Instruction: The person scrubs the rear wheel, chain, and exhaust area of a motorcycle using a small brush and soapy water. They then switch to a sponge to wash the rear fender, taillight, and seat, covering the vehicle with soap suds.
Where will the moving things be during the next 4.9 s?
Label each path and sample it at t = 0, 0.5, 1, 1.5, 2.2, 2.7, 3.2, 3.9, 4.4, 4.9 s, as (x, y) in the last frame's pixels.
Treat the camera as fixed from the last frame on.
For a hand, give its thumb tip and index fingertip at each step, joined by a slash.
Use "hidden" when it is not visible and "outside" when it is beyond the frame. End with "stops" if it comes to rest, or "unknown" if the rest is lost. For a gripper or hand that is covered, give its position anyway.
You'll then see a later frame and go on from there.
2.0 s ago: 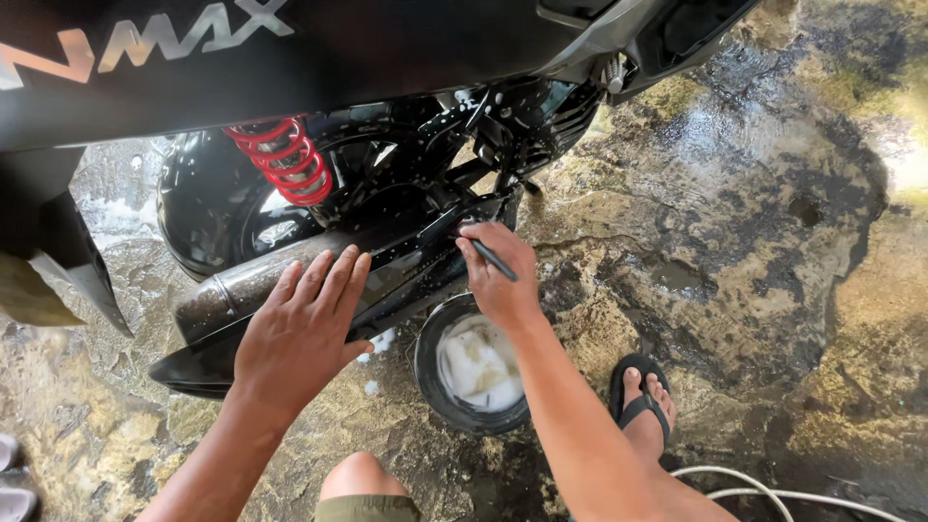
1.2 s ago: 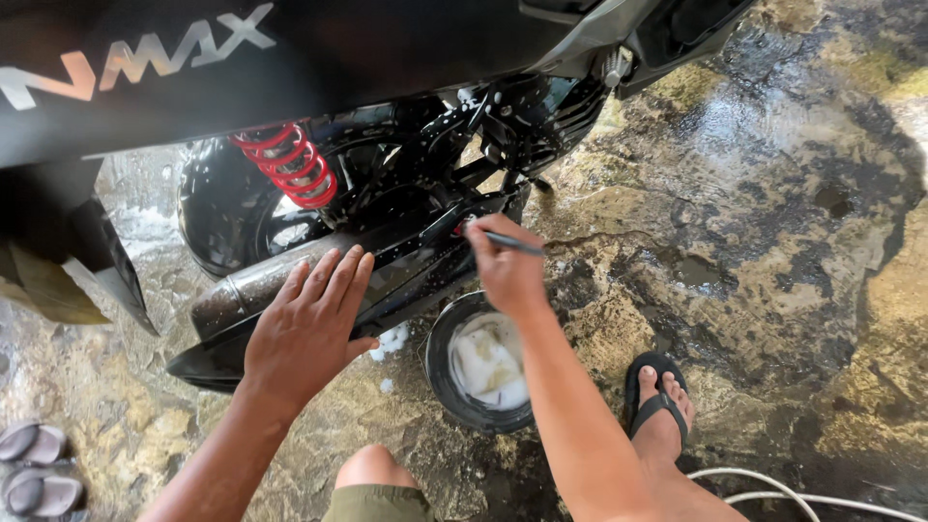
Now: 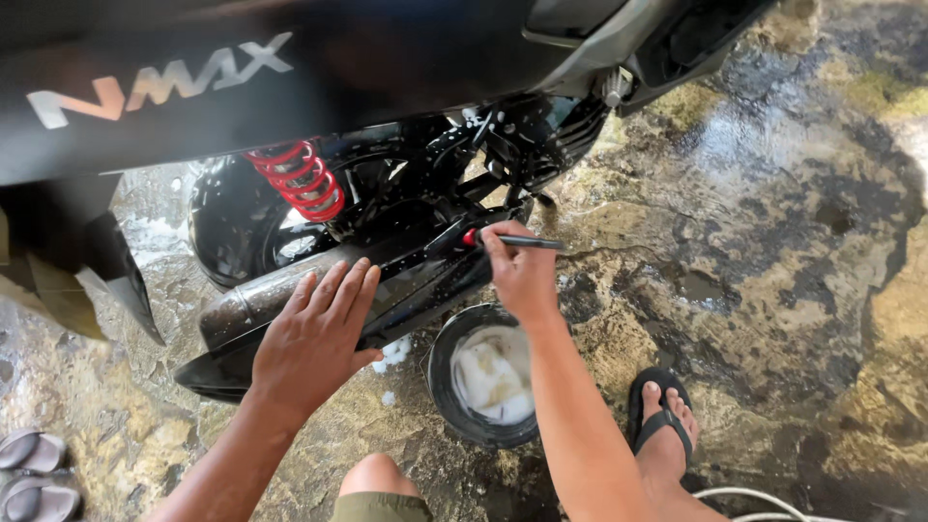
small black brush with red collar: (506, 239) (505, 243) (505, 241) (495, 240) (508, 243) (494, 242) (566, 207) (485, 354) (567, 241) (479, 182)
left hand: (386, 367)/(376, 279) (382, 369)/(377, 280) (385, 368)/(378, 277) (388, 368)/(378, 278) (385, 369)/(380, 280) (385, 367)/(381, 276) (386, 365)/(380, 279) (392, 365)/(379, 279) (406, 347)/(370, 279) (406, 342)/(371, 277)
right hand: (483, 246)/(478, 248) (486, 244)/(481, 245) (480, 242)/(477, 247) (471, 248)/(467, 249) (485, 245)/(482, 246) (473, 242)/(468, 243) (535, 217)/(522, 228) (504, 366)/(488, 356) (551, 253)/(548, 262) (468, 186)/(457, 193)

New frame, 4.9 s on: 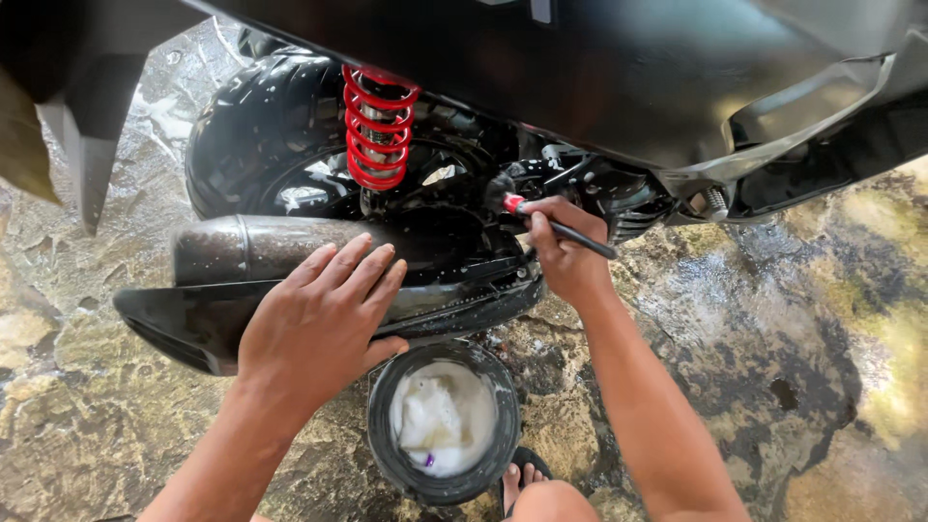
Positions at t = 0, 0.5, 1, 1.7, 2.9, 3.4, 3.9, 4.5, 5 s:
small black brush with red collar: (551, 225) (573, 245) (559, 170) (549, 227) (556, 230) (551, 233) (547, 223) (549, 238) (547, 230)
left hand: (404, 358)/(404, 271) (406, 356)/(405, 269) (403, 357)/(400, 271) (401, 357)/(403, 267) (501, 329)/(537, 252) (501, 327)/(518, 245) (500, 329)/(516, 245) (499, 329)/(516, 246) (506, 316)/(518, 248)
right hand: (538, 222)/(522, 224) (560, 244)/(553, 235) (556, 174)/(553, 175) (554, 230)/(550, 232) (555, 242)/(553, 245) (550, 236)/(552, 237) (546, 248)/(544, 242) (547, 246)/(547, 246) (542, 241)/(535, 243)

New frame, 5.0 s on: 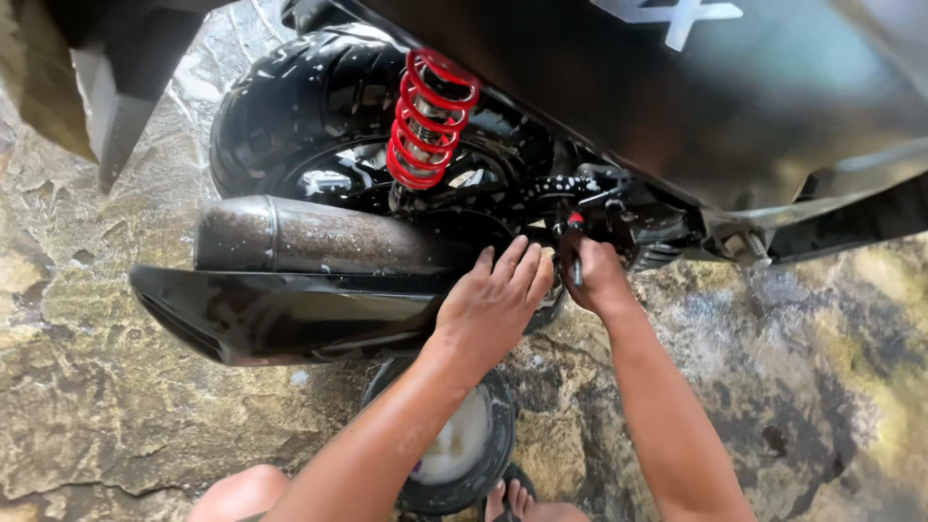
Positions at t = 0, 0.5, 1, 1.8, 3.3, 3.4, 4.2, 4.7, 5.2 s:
small black brush with red collar: (576, 251) (581, 258) (592, 250) (589, 257) (582, 274) (584, 277) (623, 284) (453, 398) (623, 355)
left hand: (524, 334)/(547, 267) (526, 322)/(548, 267) (515, 346)/(546, 268) (515, 349)/(549, 266) (527, 354)/(559, 269) (527, 354)/(560, 271) (552, 339)/(565, 280) (543, 338)/(567, 279) (549, 327)/(559, 276)
right hand: (569, 261)/(560, 262) (569, 266)/(572, 262) (589, 254)/(581, 250) (586, 271)/(582, 261) (571, 274)/(566, 267) (576, 279)/(563, 272) (617, 295)/(608, 289) (453, 405)/(454, 410) (619, 359)/(601, 355)

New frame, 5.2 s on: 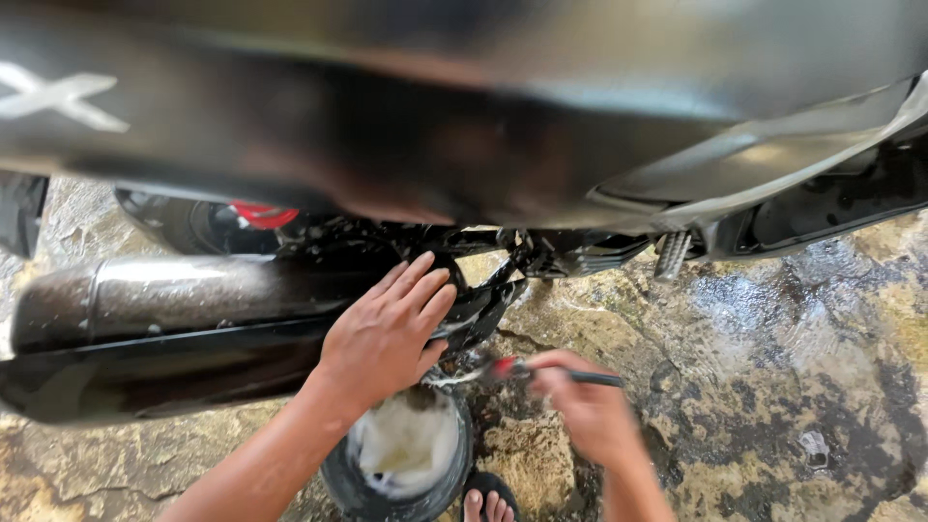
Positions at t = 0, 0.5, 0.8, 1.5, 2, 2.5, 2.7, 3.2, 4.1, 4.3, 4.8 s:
small black brush with red collar: (551, 373) (513, 282) (510, 283) (508, 285) (503, 284) (505, 274) (520, 272) (508, 270) (510, 278) (533, 289) (521, 292)
right hand: (546, 378)/(527, 374) (501, 282)/(488, 282) (499, 280)/(493, 287) (498, 280)/(488, 270) (491, 286)/(473, 277) (501, 282)/(482, 280) (513, 280)/(494, 276) (500, 279)/(490, 274) (507, 289)/(491, 281) (528, 293)/(515, 279) (523, 297)/(505, 286)

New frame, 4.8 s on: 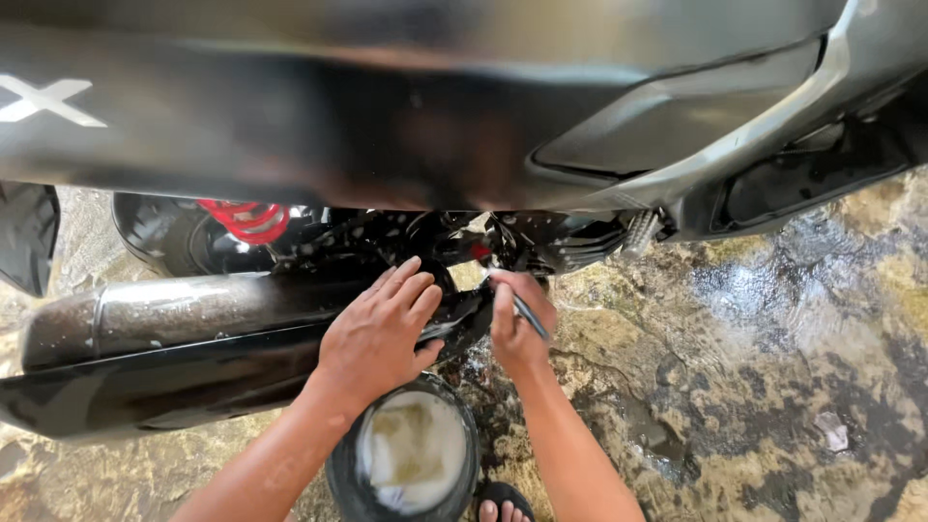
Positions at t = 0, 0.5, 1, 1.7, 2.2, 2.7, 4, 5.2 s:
small black brush with red collar: (506, 289) (501, 284) (508, 289) (495, 264) (485, 270) (528, 283) (477, 279) (492, 271)
right hand: (508, 292)/(490, 284) (498, 285)/(484, 278) (510, 294)/(486, 290) (487, 265)/(470, 267) (477, 271)/(465, 270) (541, 296)/(520, 289) (481, 294)/(471, 284) (495, 282)/(489, 274)

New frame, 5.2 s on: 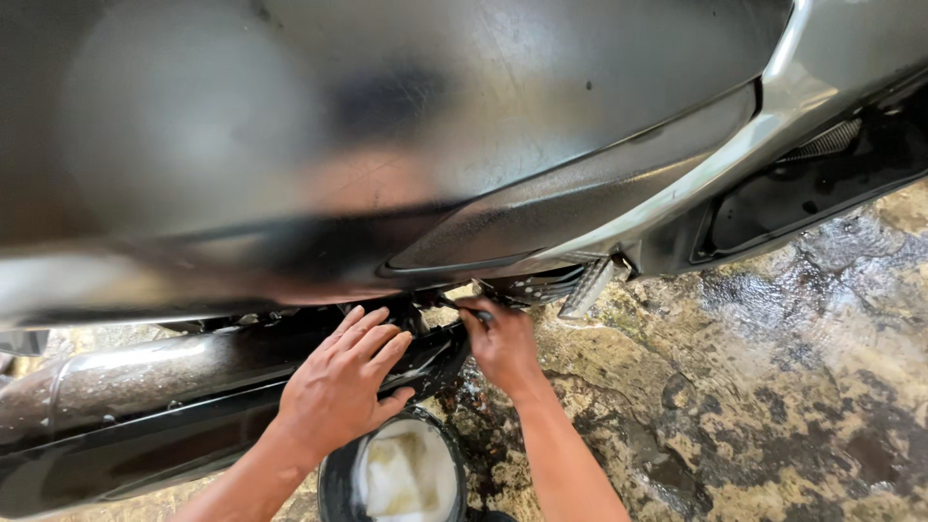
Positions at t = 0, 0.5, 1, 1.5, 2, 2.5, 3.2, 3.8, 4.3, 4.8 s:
small black brush with red collar: (463, 307) (459, 311) (458, 311) (453, 310) (477, 314) (456, 314) (469, 322) (446, 316) (449, 371) (470, 344)
right hand: (464, 320)/(461, 309) (460, 325)/(453, 317) (458, 324)/(448, 316) (460, 324)/(453, 319) (475, 331)/(473, 328) (467, 345)/(457, 335) (465, 345)/(465, 336) (450, 341)/(438, 336) (456, 410)/(449, 389) (476, 374)/(466, 366)

